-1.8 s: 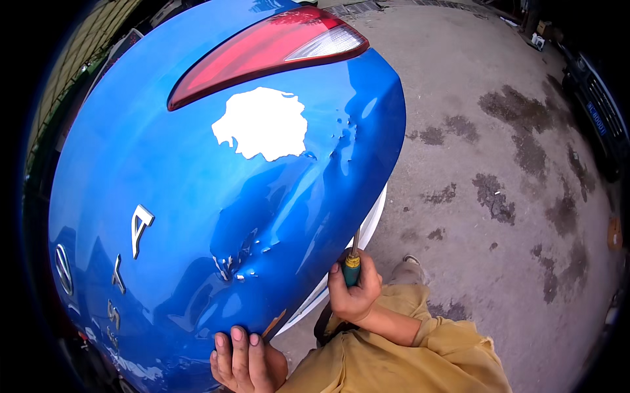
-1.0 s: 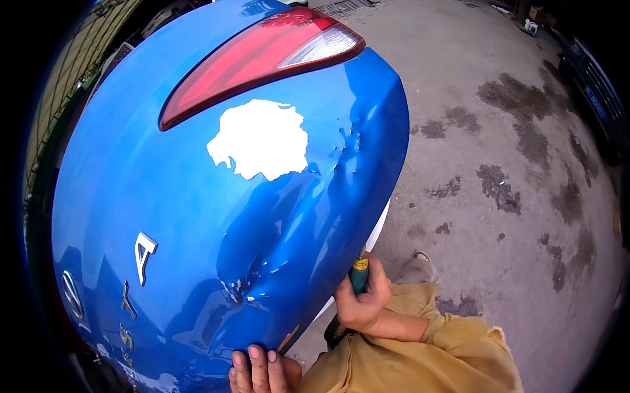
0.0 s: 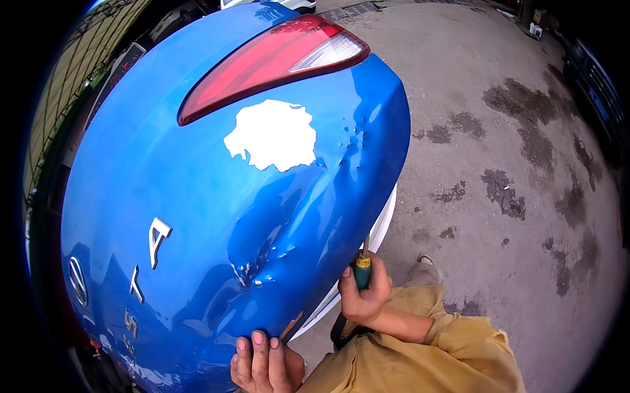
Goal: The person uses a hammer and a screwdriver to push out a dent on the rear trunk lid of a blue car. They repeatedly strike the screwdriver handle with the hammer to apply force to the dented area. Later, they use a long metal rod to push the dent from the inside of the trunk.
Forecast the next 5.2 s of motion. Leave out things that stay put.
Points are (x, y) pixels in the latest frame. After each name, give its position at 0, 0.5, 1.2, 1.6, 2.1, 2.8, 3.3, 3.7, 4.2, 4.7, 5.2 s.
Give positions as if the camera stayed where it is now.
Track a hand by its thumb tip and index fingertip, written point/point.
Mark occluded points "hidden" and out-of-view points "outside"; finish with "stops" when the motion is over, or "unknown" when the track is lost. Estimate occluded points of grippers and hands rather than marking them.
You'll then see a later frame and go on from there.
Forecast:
blue car trunk lid: (229, 187) (221, 188) (226, 136) (178, 160) (201, 163) (236, 194) (230, 190) (225, 190) (223, 196) (227, 183) (226, 193)
green and yellow screwdriver: (363, 261) (360, 251) (295, 280) (287, 281) (325, 259) (355, 276) (348, 273) (352, 280) (346, 284) (353, 271) (348, 275)
steel pick hammer: hidden hidden (308, 256) (308, 256) (373, 244) (471, 96) (462, 86) (464, 79) (473, 95) (469, 85) (471, 99)
left hand: (267, 345)/(270, 337) (339, 336)/(312, 314) (305, 273)/(272, 272) (296, 261)/(287, 282) (343, 245)/(325, 262) (368, 266)/(351, 275) (362, 263)/(346, 273) (363, 266)/(351, 277) (340, 269)/(329, 259) (367, 263)/(347, 268) (349, 267)/(336, 259)
right hand: (344, 266)/(356, 251) (358, 271)/(347, 241) (283, 249)/(271, 248) (321, 246)/(317, 241) (383, 266)/(387, 262) (391, 139)/(395, 124) (385, 136)/(389, 126) (386, 134)/(393, 126) (390, 150)/(403, 138) (391, 130)/(397, 126) (389, 143)/(400, 135)

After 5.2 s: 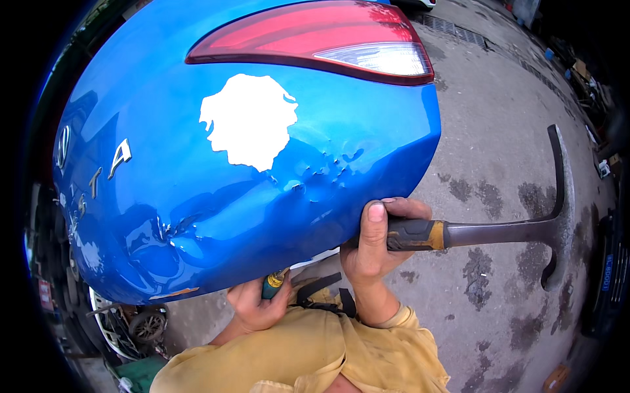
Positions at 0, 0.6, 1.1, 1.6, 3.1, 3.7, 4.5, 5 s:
blue car trunk lid: (207, 159) (206, 157) (204, 162) (204, 157) (209, 161) (213, 161) (224, 161) (220, 160)
steel pick hammer: (474, 234) (480, 226) (477, 231) hidden (480, 227) (479, 227) (433, 315) (458, 284)
left hand: (282, 273)/(273, 262) (293, 279)/(277, 275) (294, 281)/(278, 278) (294, 280)/(278, 277) (280, 277)/(272, 259) (279, 272)/(271, 254) stops

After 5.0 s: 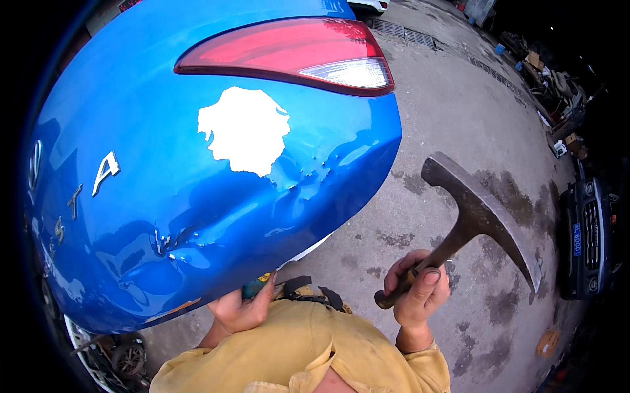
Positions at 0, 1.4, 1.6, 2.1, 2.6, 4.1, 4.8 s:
blue car trunk lid: (197, 169) (203, 167) (205, 163) (209, 163) (198, 168) (192, 172) (194, 173)
steel pick hammer: (440, 253) (380, 272) (362, 276) (403, 313) (399, 286) (435, 172) (493, 160)
right hand: (429, 276)/(398, 267) (377, 303)/(370, 290) (367, 304)/(359, 289) (370, 307)/(363, 291) (377, 295)/(364, 281) (433, 207)/(436, 213) (466, 190)/(446, 205)

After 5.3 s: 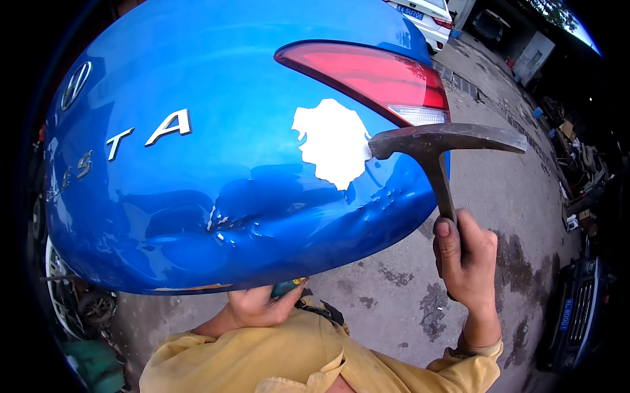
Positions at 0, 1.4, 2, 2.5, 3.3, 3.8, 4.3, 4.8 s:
steel pick hammer: (443, 195) (498, 182) (482, 199) (470, 201) (498, 228) (436, 233) (479, 233) (459, 223)
right hand: (453, 224)/(452, 238) (461, 209)/(463, 219) (448, 224)/(452, 234) (456, 233)/(455, 241) (465, 251)/(450, 258) (436, 256)/(437, 260) (445, 250)/(446, 260) (452, 242)/(446, 249)

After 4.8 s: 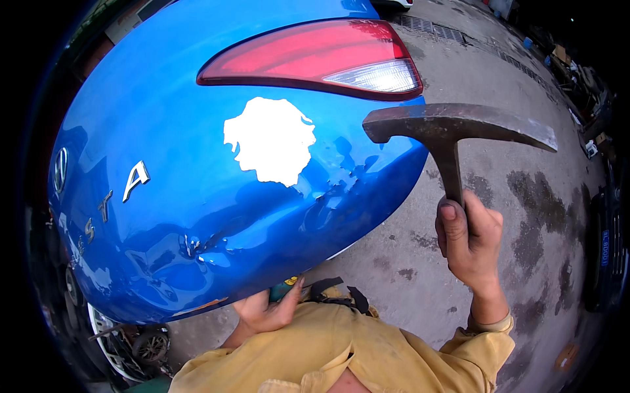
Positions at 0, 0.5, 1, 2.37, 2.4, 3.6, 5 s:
steel pick hammer: (452, 183) (452, 190) (417, 198) (426, 202) (427, 203) (430, 194) (428, 198)
left hand: (293, 281)/(283, 263) (291, 279)/(278, 264) (303, 275)/(285, 264) (292, 275)/(285, 261) (293, 277)/(285, 261) (304, 291)/(290, 267) (299, 287)/(303, 286)
right hand: (446, 208)/(446, 216) (431, 207)/(433, 212) (400, 190)/(391, 188) (401, 197)/(390, 198) (401, 197)/(390, 197) (403, 189)/(390, 190) (403, 188)/(389, 188)

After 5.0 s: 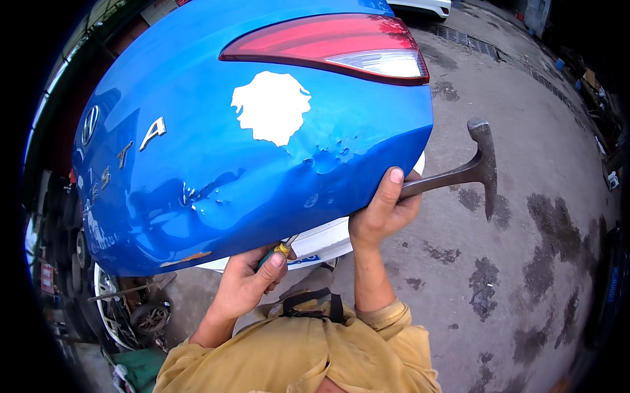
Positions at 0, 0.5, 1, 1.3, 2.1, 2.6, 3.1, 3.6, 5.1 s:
green and yellow screwdriver: (282, 251) (280, 263) (280, 260) (282, 259) (282, 261) (287, 261) (283, 262) (283, 260) (288, 267)
left hand: (285, 255)/(292, 259) (295, 264)/(287, 249) (292, 266)/(287, 248) (297, 268)/(287, 254) (295, 262)/(288, 246) (298, 266)/(290, 251) (297, 266)/(287, 258) (294, 267)/(288, 250) (302, 275)/(293, 253)

